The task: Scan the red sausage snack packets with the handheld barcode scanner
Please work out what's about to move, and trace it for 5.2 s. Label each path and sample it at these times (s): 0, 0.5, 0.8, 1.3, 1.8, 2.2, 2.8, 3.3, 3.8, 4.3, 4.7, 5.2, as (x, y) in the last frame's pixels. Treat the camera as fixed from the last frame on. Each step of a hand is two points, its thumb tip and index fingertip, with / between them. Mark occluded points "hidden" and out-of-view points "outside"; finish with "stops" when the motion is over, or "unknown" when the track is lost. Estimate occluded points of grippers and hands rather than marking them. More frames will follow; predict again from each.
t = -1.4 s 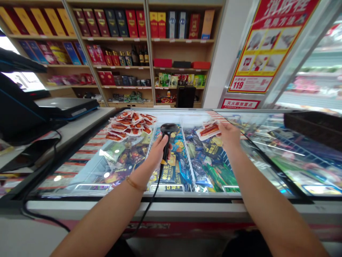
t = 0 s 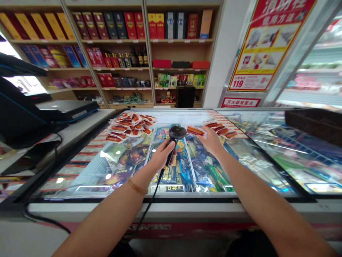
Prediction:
black handheld barcode scanner: (175, 138) (176, 139) (176, 138) (180, 141) (172, 136) (103, 128) (95, 132) (161, 132) (159, 136) (163, 138) (165, 138) (169, 139)
red sausage snack packet: (196, 131) (197, 126) (197, 126) (198, 126) (195, 129) (162, 113) (147, 119) hidden hidden hidden hidden hidden
red sausage snack packet: hidden hidden hidden hidden hidden hidden hidden (211, 126) (194, 134) (188, 142) (186, 145) (185, 144)
left hand: (176, 142)/(175, 145) (177, 144)/(177, 147) (177, 143)/(177, 147) (179, 147)/(182, 149) (174, 138)/(173, 143) (101, 122)/(110, 131) (92, 126)/(104, 136) (163, 128)/(165, 136) (161, 134)/(162, 139) (167, 136)/(165, 143) (168, 138)/(167, 144) (172, 140)/(170, 146)
right hand: (198, 136)/(198, 130) (200, 131)/(202, 125) (200, 131)/(203, 125) (201, 131)/(203, 124) (197, 133)/(200, 127) (163, 114)/(167, 110) (159, 119)/(157, 120) (215, 129)/(213, 124) (203, 135)/(198, 135) (196, 135)/(191, 132) (188, 139)/(185, 141) (192, 145)/(189, 141)

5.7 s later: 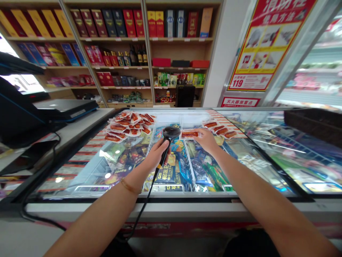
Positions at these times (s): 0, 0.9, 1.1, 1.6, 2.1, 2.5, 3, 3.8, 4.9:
black handheld barcode scanner: (169, 138) (172, 140) (162, 136) (86, 124) (104, 129) (159, 131) (166, 139) (166, 141) (171, 139)
red sausage snack packet: (190, 134) (192, 126) (189, 127) (148, 110) (149, 120) hidden hidden hidden hidden
red sausage snack packet: (230, 134) (230, 134) (230, 134) (230, 134) (230, 134) (231, 131) (219, 139) (195, 154) (195, 134)
left hand: (170, 141)/(171, 144) (172, 144)/(173, 146) (165, 136)/(165, 142) (85, 117)/(93, 127) (103, 122)/(110, 132) (161, 127)/(162, 135) (170, 137)/(170, 142) (170, 139)/(170, 143) (172, 142)/(172, 147)
right hand: (193, 137)/(191, 132) (196, 130)/(197, 126) (193, 130)/(192, 126) (149, 111)/(149, 108) (156, 118)/(156, 117) (216, 134)/(222, 126) unknown

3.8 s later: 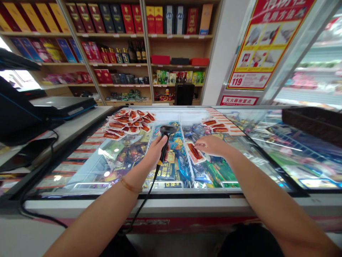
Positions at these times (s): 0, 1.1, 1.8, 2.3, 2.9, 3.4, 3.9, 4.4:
black handheld barcode scanner: (166, 138) (171, 136) (175, 139) (120, 123) (95, 126) (158, 132) (161, 135) (171, 136)
red sausage snack packet: (194, 151) (194, 131) (197, 128) (160, 114) (158, 122) stops
red sausage snack packet: (221, 130) (221, 130) (221, 130) (221, 130) (221, 130) (216, 131) (204, 137) (199, 129)
left hand: (169, 136)/(169, 140) (172, 139)/(171, 144) (176, 144)/(174, 148) (122, 118)/(126, 128) (95, 120)/(104, 130) (160, 126)/(161, 134) (164, 133)/(162, 140) (170, 140)/(170, 144)
right hand: (198, 146)/(192, 147) (197, 136)/(196, 129) (199, 133)/(200, 125) (160, 115)/(164, 110) (161, 119)/(162, 113) (217, 133)/(216, 128) (206, 137)/(205, 131) (202, 132)/(202, 127)

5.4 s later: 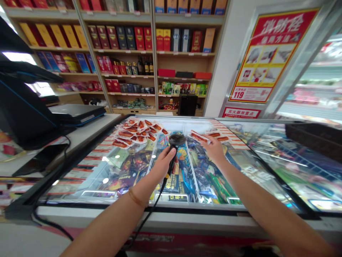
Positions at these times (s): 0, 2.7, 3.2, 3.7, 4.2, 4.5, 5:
black handheld barcode scanner: (175, 145) (167, 148) (174, 148) (178, 149) (180, 149) (182, 150) (183, 151)
red sausage snack packet: (223, 138) (219, 142) (199, 143) (198, 139) (198, 138) stops
left hand: (177, 149)/(175, 154) (170, 146)/(169, 152) (175, 151)/(173, 156) (178, 156)/(177, 158) (179, 157)/(178, 160) (180, 159)/(181, 161) (180, 160)/(180, 162)
right hand: (201, 140)/(202, 135) (220, 144)/(220, 143) (202, 146)/(200, 144) (198, 142)/(197, 137) (199, 141)/(198, 135) stops

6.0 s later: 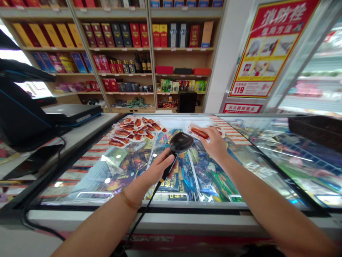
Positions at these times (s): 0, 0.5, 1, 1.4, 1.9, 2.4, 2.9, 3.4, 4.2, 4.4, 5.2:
black handheld barcode scanner: (178, 147) (141, 132) (70, 139) (122, 133) (168, 142) (172, 142) (176, 143) (176, 142) (86, 148) (111, 144) (174, 146)
red sausage snack packet: (199, 133) (172, 121) (145, 120) hidden hidden hidden hidden hidden hidden hidden hidden
red sausage snack packet: (221, 133) (221, 133) (221, 133) (221, 133) (206, 136) (200, 132) (197, 129) (194, 130) (148, 124) hidden hidden
red sausage snack packet: (218, 128) (218, 128) (218, 128) (218, 128) (218, 128) (218, 128) (218, 128) (218, 128) (218, 128) (218, 128) (209, 132)
left hand: (175, 155)/(178, 156) (142, 131)/(146, 140) (69, 136)/(81, 146) (122, 130)/(128, 140) (170, 143)/(170, 149) (171, 147)/(173, 150) (174, 152)/(176, 154) (175, 152)/(175, 155) (86, 143)/(97, 154) (110, 138)/(120, 150) (173, 148)/(175, 153)
right hand: (200, 136)/(199, 129) (174, 126)/(172, 120) (145, 123)/(142, 117) (184, 126)/(184, 120) (208, 137)/(206, 135) (202, 135)/(200, 132) (200, 132)/(196, 127) (198, 135)/(194, 130) (149, 126)/(147, 124) (169, 126)/(168, 121) (209, 132)/(209, 131)

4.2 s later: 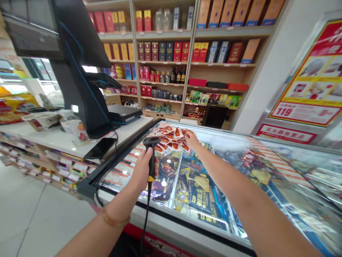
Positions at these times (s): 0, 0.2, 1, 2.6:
black handheld barcode scanner: (151, 150) (168, 151) (222, 165) (226, 168)
red sausage snack packet: (256, 152) (256, 152) (250, 156) (243, 157)
left hand: (154, 147)/(156, 157) (170, 146)/(173, 158) (224, 169)/(220, 172) (226, 175)/(224, 175)
right hand: (186, 136)/(183, 133) (206, 140)/(205, 135) (250, 156)/(249, 155) (248, 163)/(245, 156)

